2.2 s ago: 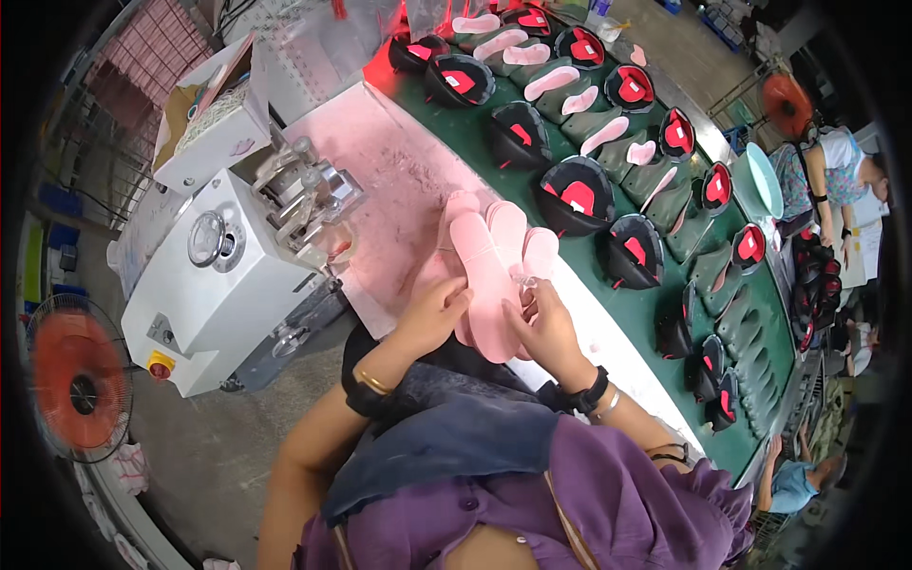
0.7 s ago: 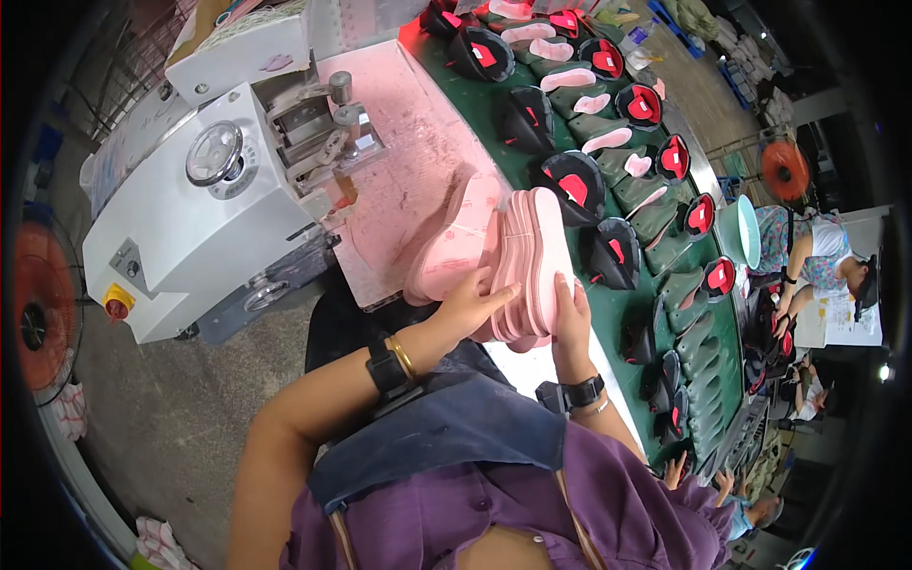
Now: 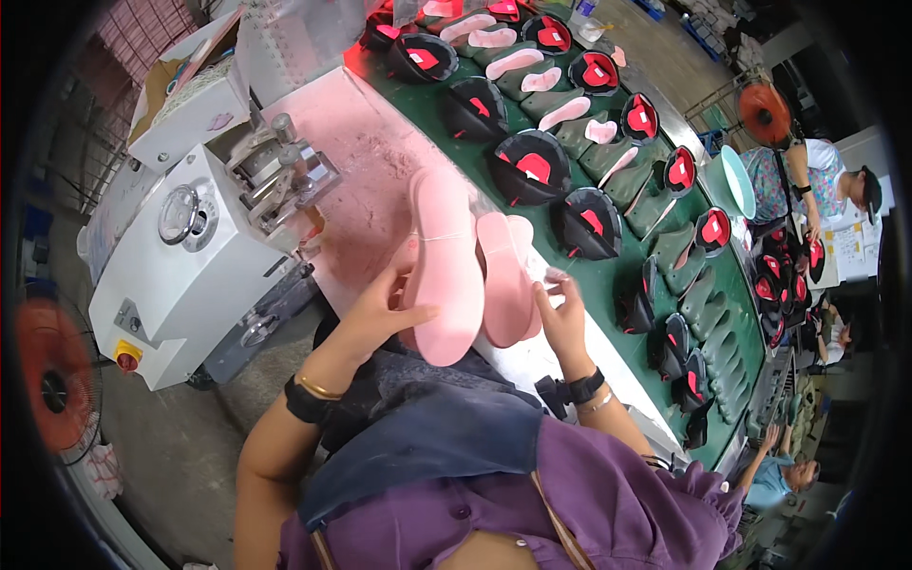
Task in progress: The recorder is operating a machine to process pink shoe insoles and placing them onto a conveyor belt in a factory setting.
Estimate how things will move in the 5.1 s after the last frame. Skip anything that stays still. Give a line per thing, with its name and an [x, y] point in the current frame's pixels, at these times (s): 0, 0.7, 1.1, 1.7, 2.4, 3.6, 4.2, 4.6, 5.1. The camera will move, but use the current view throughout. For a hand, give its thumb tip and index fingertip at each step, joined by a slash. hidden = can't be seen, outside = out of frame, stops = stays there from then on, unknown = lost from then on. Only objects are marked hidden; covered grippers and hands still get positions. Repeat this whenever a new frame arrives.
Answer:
thick stack of pink insoles: [445, 266] [456, 253] [446, 272] [437, 279] [491, 285] [381, 343] [375, 354] [370, 380] [366, 406]
small stack of pink insoles: [504, 278] [576, 353] stops
thin white tie band: [443, 238] [440, 214] [429, 243] [365, 218] [180, 68] hidden hidden hidden hidden
pink insole: hidden hidden hidden hidden hidden hidden [411, 351] [424, 325] [379, 217]
left hand: [440, 313]/[429, 269] [427, 259]/[414, 228] [421, 246]/[411, 236] [367, 207]/[374, 217] [175, 70]/[168, 74] [379, 320]/[379, 304] [366, 336]/[377, 317] [339, 368]/[369, 340] [334, 401]/[366, 370]
right hand: [542, 287]/[552, 275] [496, 245]/[452, 247] [478, 263]/[441, 271] [464, 276]/[442, 271] [526, 278]/[488, 274] [401, 373]/[408, 304] [416, 383]/[410, 314] [426, 306]/[422, 289] [389, 225]/[397, 207]

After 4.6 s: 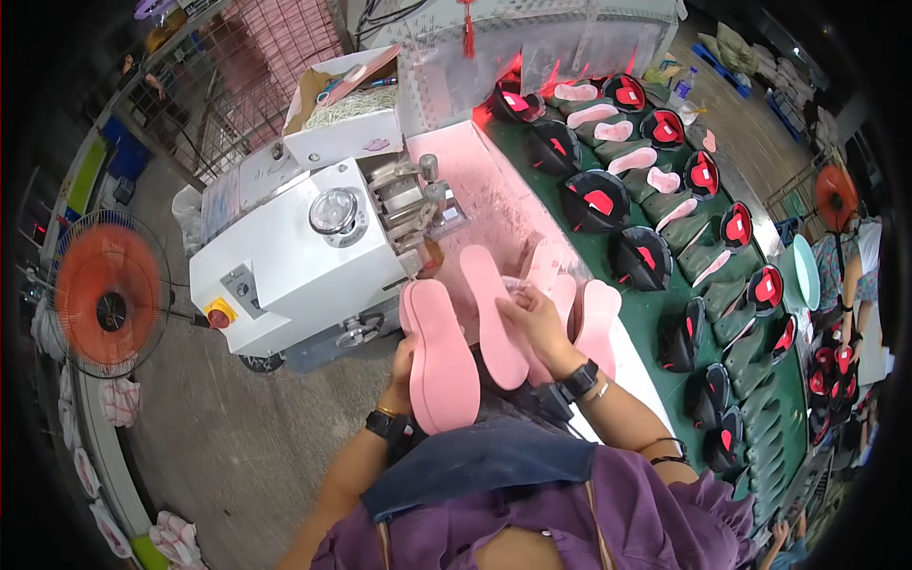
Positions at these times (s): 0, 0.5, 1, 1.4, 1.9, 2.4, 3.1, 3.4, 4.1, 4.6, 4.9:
thick stack of pink insoles: [437, 356] [428, 376] [418, 372] [428, 370] [447, 365] [471, 359] [439, 391] [437, 394] [431, 405] [446, 388] [453, 392]
pink insole: [493, 316] [471, 229] [462, 222] [608, 189] [756, 365] hidden hidden hidden hidden [752, 342] [752, 342]
pink insole: hidden hidden hidden hidden hidden hidden [486, 273] [483, 236] [528, 172] [767, 370] [761, 380]
left hand: [417, 334]/[445, 322] [405, 359]/[436, 345] [394, 358]/[426, 356] [409, 344]/[443, 347] [434, 339]/[461, 342] [477, 337]/[473, 325] [433, 374]/[445, 365] [425, 376]/[442, 371] [413, 389]/[446, 363] [429, 371]/[457, 346] [443, 369]/[472, 350]
right hand: [498, 300]/[497, 288] [479, 236]/[486, 225] [460, 218]/[465, 226] [590, 219]/[595, 221] [745, 377]/[748, 374] [499, 365]/[508, 323] [493, 262]/[498, 249] [504, 252]/[509, 236] [501, 201]/[504, 208] [739, 369]/[751, 366] [743, 385]/[748, 382]

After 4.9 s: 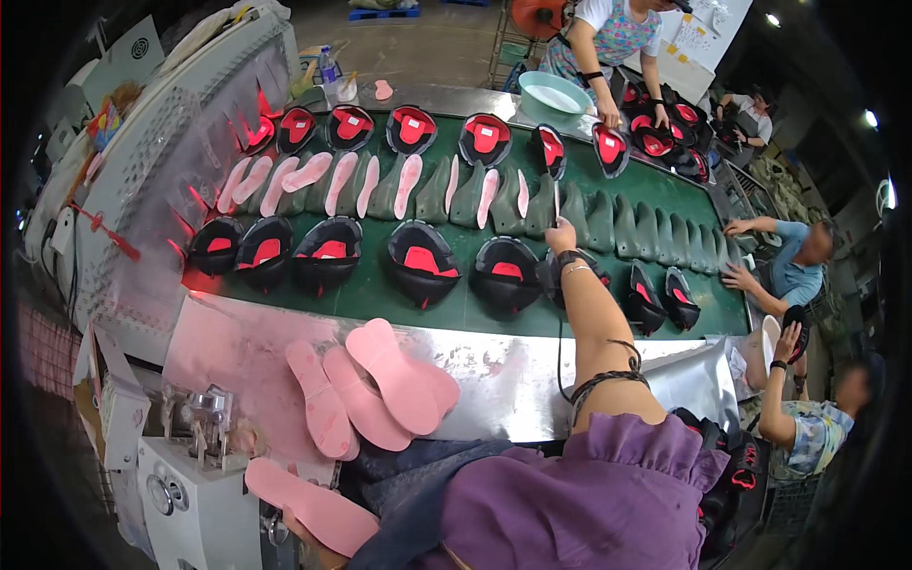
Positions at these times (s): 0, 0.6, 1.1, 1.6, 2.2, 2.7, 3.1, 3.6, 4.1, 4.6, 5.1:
thick stack of pink insoles: [312, 506] [324, 500] [331, 519] [333, 517] [323, 521] [334, 513] [329, 503] [334, 515] [346, 533] stops
pink insole: [557, 204] [525, 205] stops
pink insole: hidden [305, 482] [232, 430] [225, 422] [321, 255] [577, 223] [558, 222] stops
pink insole: hidden hidden hidden hidden hidden hidden hidden [314, 482] [230, 437] [229, 435] [333, 249]
left hand: [285, 502]/[292, 469] [299, 484]/[302, 470] [318, 526]/[324, 503] [323, 526]/[326, 506] [313, 528]/[326, 516] [316, 521]/[331, 501] [323, 512]/[322, 495] [323, 510]/[320, 498] [335, 530]/[337, 517] [338, 538]/[338, 527] [342, 541]/[346, 532]
right hand: [549, 224]/[552, 216] [314, 451]/[315, 443] [245, 401]/[248, 386] [257, 394]/[265, 384] [337, 278]/[344, 276] [578, 235]/[580, 227] [338, 465]/[324, 441] [332, 455]/[326, 441] [263, 407]/[256, 388] [253, 402]/[267, 393] [354, 269]/[360, 267]

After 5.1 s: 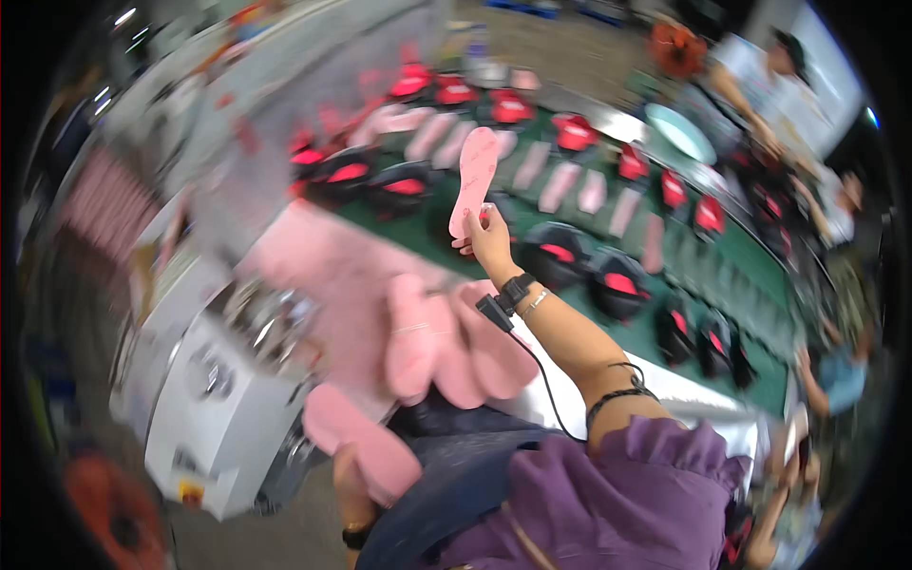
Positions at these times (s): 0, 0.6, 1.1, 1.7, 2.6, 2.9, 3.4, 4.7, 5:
thick stack of pink insoles: [362, 443] [371, 435] [379, 434] [380, 440] [383, 458] [375, 463] [383, 445] [393, 463] [388, 471]
pink insole: [473, 182] [676, 246] [692, 242] stops
pink insole: hidden hidden hidden [393, 403] [332, 298] [345, 227] [687, 248] hidden hidden
pink insole: hidden hidden hidden hidden hidden hidden hidden [384, 359] [344, 310]
left hand: [353, 453]/[360, 447] [353, 430]/[371, 420] [357, 430]/[378, 423] [372, 430]/[378, 423] [375, 463]/[379, 460] [368, 464]/[374, 456] [367, 448]/[379, 432] [389, 472]/[391, 453] [381, 473]/[391, 462]
right hand: [471, 214]/[474, 216] [665, 270]/[671, 263] [607, 229]/[610, 227] [388, 395]/[384, 383] [343, 309]/[355, 305] [331, 266]/[338, 275] [666, 262]/[672, 259] [373, 343]/[368, 315] [361, 311]/[360, 283]

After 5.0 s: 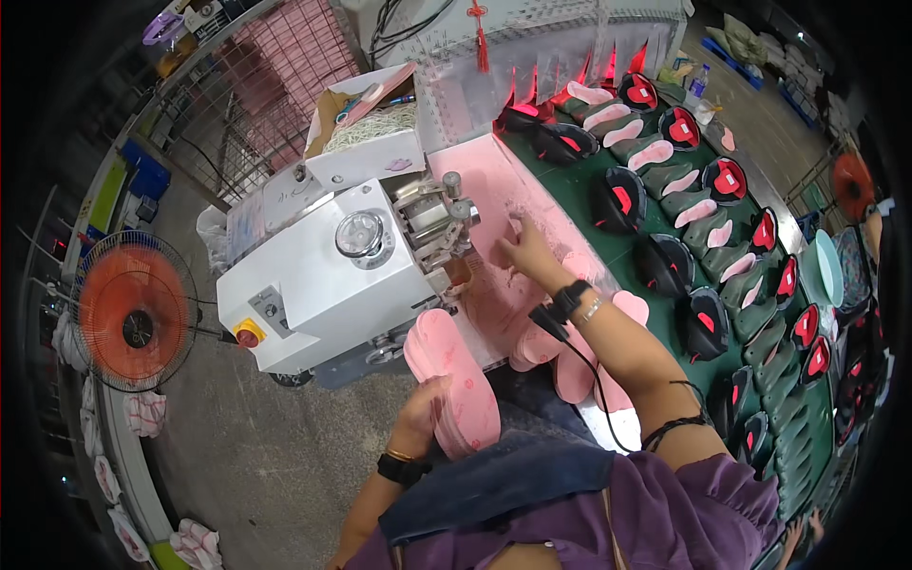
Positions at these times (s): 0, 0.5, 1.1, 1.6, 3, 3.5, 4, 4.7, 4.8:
thick stack of pink insoles: [452, 382] [455, 386] [462, 375] [454, 366] [472, 397] [475, 400] [460, 400] [489, 398] [490, 397]
pink insole: [490, 231] [481, 226] [733, 253] [784, 380] hidden hidden hidden [781, 354] [781, 354]
pink insole: hidden hidden hidden hidden [499, 285] [506, 237] [546, 181] [788, 387] [791, 380]
left hand: [445, 380]/[459, 376] [446, 389]/[456, 384] [453, 376]/[462, 375] [444, 357]/[462, 350] [466, 392]/[475, 384] [472, 398]/[483, 387] [454, 396]/[465, 392] [476, 388]/[493, 380] [474, 386]/[491, 378]
right hand: [505, 239]/[515, 216] [492, 236]/[503, 245] [728, 273]/[729, 274] [772, 400]/[775, 396] [504, 273]/[511, 258] [538, 253]/[545, 240] [515, 209]/[515, 220] [777, 399]/[781, 394] [773, 379]/[779, 373]

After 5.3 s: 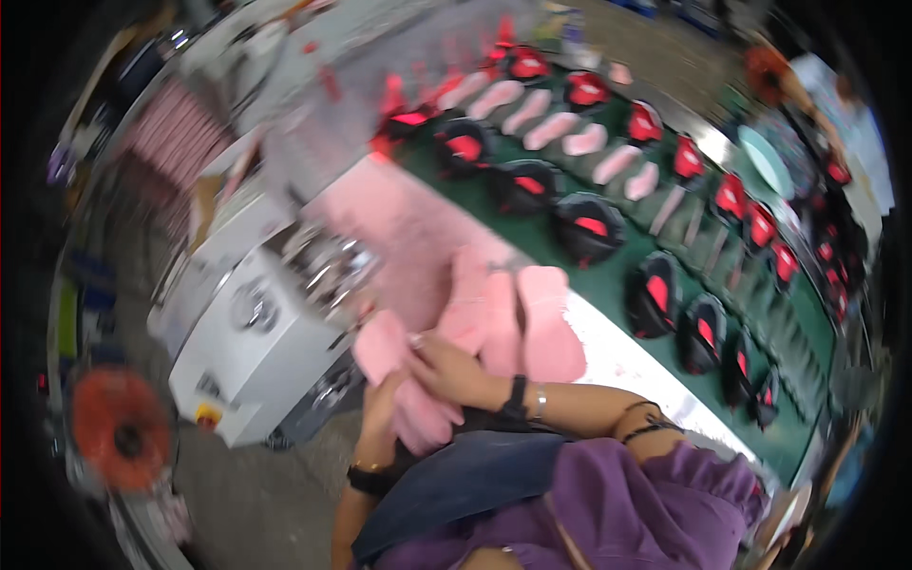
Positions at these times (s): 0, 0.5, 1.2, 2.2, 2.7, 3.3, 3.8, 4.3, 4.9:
thick stack of pink insoles: [405, 382] [394, 409] [393, 413] [421, 387] [425, 380] [409, 419] [413, 423] [405, 411] [415, 406]
pink insole: hidden [387, 268] [375, 249] [746, 298] hidden hidden hidden hidden [742, 267]
pink insole: hidden hidden hidden hidden hidden [393, 272] [385, 258] [585, 188] [759, 289]
left hand: [400, 371]/[402, 364] [383, 409]/[393, 400] [383, 418]/[389, 413] [397, 381]/[423, 367] [411, 381]/[420, 374] [404, 416]/[407, 413] [404, 422]/[410, 411] [398, 422]/[407, 410] [397, 388]/[416, 376]
right hand: [413, 359]/[412, 348] [387, 262]/[393, 244] [387, 259]/[401, 260] [740, 314]/[744, 309] [454, 352]/[457, 351] [404, 270]/[411, 264] [393, 264]/[409, 267] [584, 207]/[583, 215] [738, 293]/[742, 287]

